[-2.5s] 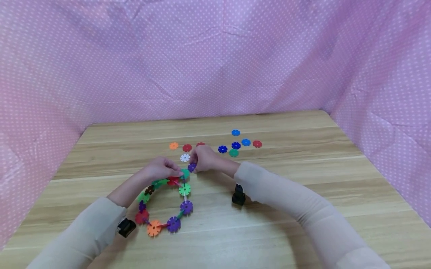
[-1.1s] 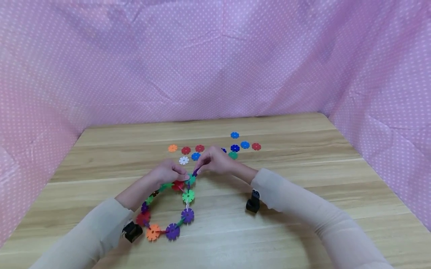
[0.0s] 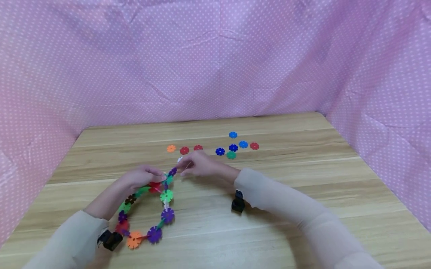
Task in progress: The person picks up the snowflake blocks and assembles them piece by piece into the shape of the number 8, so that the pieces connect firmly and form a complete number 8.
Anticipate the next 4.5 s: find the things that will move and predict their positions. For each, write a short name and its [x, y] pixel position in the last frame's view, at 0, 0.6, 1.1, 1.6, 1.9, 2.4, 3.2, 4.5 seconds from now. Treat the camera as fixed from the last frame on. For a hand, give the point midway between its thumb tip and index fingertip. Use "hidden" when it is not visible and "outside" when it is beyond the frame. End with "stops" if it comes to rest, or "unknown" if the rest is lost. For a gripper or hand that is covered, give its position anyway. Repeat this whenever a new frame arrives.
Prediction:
multicolored snowflake block assembly: [146, 209] [138, 210] [153, 209] [156, 210] [159, 209] [161, 209] [175, 203] [195, 201]
purple snowflake block: [173, 172] [165, 171] [181, 174] [184, 174] [187, 173] [189, 173] [193, 166] [191, 167]
white snowflake block: hidden [171, 178] [194, 179] [196, 176] [198, 168] [197, 167] [197, 160] [191, 159]
left hand: [162, 179] [153, 178] [170, 181] [174, 181] [177, 180] [179, 180] [184, 174] [183, 165]
right hand: [175, 173] [174, 186] [190, 182] [193, 177] [194, 168] [193, 166] [193, 159] [191, 158]

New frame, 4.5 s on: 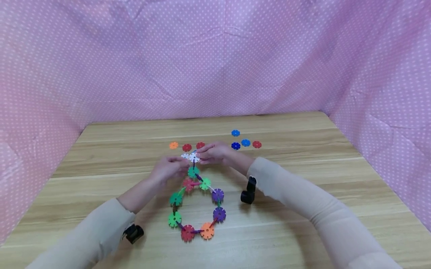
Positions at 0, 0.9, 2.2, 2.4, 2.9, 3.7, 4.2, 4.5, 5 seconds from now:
multicolored snowflake block assembly: [197, 199] [191, 196] [183, 195] [184, 196] [186, 199] [187, 201] [187, 201] [189, 200] [207, 200]
purple snowflake block: [194, 164] [184, 164] [174, 163] [178, 165] [189, 166] [192, 167] [192, 166] [194, 166] [194, 169]
white snowflake block: [194, 157] [184, 156] [175, 155] [179, 157] [191, 158] [194, 159] [195, 159] [197, 158] [192, 161]
white snowflake block: [185, 157] hidden [185, 160] [189, 159] [201, 155] [201, 155] [199, 153] [200, 153] [196, 155]
left hand: [186, 163] [180, 155] [170, 156] [174, 157] [187, 158] [189, 158] [190, 158] [191, 158] [189, 162]
right hand: [193, 155] [190, 151] [182, 162] [185, 158] [199, 155] [201, 157] [198, 154] [198, 153] [195, 154]

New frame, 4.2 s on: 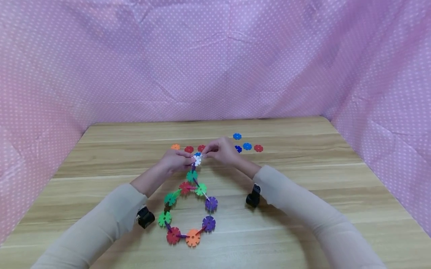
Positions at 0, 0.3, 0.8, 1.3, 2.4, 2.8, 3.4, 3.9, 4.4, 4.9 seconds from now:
multicolored snowflake block assembly: [189, 203] [191, 202] [209, 203] [209, 207] [207, 205] [206, 203] [206, 203] stops
dark blue snowflake block: hidden hidden hidden hidden [219, 150] [219, 149] [207, 152] [203, 153] stops
right hand: [201, 156] [200, 156] [197, 156] [196, 157] [221, 153] [215, 151] [206, 150] [200, 150] stops

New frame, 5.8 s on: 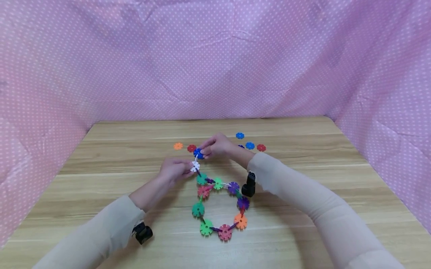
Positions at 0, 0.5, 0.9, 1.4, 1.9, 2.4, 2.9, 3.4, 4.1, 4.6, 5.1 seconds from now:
multicolored snowflake block assembly: [220, 197] [220, 200] [218, 199] [217, 201] [216, 201] [215, 201] [216, 201] [217, 202] [217, 204] [222, 207] [218, 204]
purple snowflake block: [199, 173] [198, 178] [197, 178] [195, 179] [193, 180] [193, 180] [194, 180] [195, 180] [197, 181] [200, 185] [197, 183]
white snowflake block: [195, 167] [193, 171] [192, 170] [190, 173] [188, 173] [188, 174] [189, 174] [191, 174] [193, 174] [196, 178] [192, 175]
white snowflake block: [196, 160] [196, 164] [195, 164] [193, 165] [190, 166] [191, 167] [191, 167] [194, 166] [196, 167] [198, 170] [194, 168]
dark blue snowflake block: [198, 153] [198, 157] [197, 157] [197, 158] [194, 160] [194, 160] [195, 160] [197, 160] [200, 160] [201, 163] [197, 162]
left hand: [190, 165] [187, 162] [191, 156] [191, 158] [188, 159] [189, 160] [189, 159] [192, 159] [195, 160] [197, 161] [194, 159]
right hand: [198, 151] [199, 156] [197, 155] [197, 153] [197, 154] [200, 159] [205, 161] [203, 157] [204, 157] [205, 158] [207, 157]

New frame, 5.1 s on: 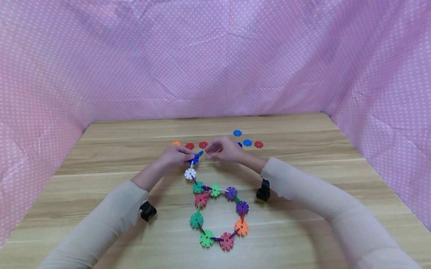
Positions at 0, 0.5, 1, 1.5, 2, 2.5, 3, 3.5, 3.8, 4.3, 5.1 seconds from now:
white snowflake block: [190, 173] [186, 172] [186, 172] [186, 172] [189, 170] [189, 170] [189, 170] [188, 170] [187, 172] [187, 181] [186, 181]
white snowflake block: [192, 166] [187, 165] [188, 165] [188, 164] [191, 162] [191, 163] [191, 163] [190, 162] [189, 165] [188, 172] [187, 173]
dark blue snowflake block: [195, 160] [190, 158] [190, 158] [191, 158] [193, 156] [194, 156] [194, 156] [194, 156] [192, 158] [190, 166] [188, 166]
green snowflake block: hidden [235, 153] [235, 153] [233, 154] [218, 151] [208, 146] [205, 145] [205, 148] [203, 149] [201, 156] [200, 156]
right hand: [205, 155] [231, 149] [232, 154] [229, 157] [215, 151] [205, 145] [203, 143] [202, 146] [202, 146] [203, 155] [201, 155]

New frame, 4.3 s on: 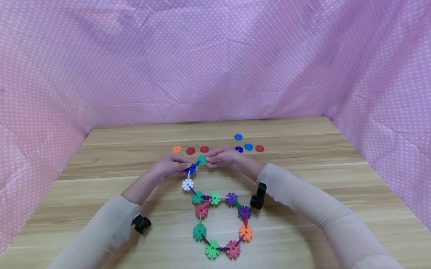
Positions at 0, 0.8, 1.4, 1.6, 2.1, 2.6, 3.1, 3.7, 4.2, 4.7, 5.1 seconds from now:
dark blue snowflake block: [239, 149] [239, 149] [239, 149] [239, 149] [237, 150] [239, 151] [228, 159] [208, 160] stops
left hand: [189, 165] [195, 157] [198, 160] [198, 160] [197, 160] [196, 160] [196, 160] [196, 160] [196, 160] [195, 159] [197, 162]
right hand: [204, 158] [202, 159] [203, 160] [211, 153] [235, 149] [237, 153] [226, 160] [207, 162] stops

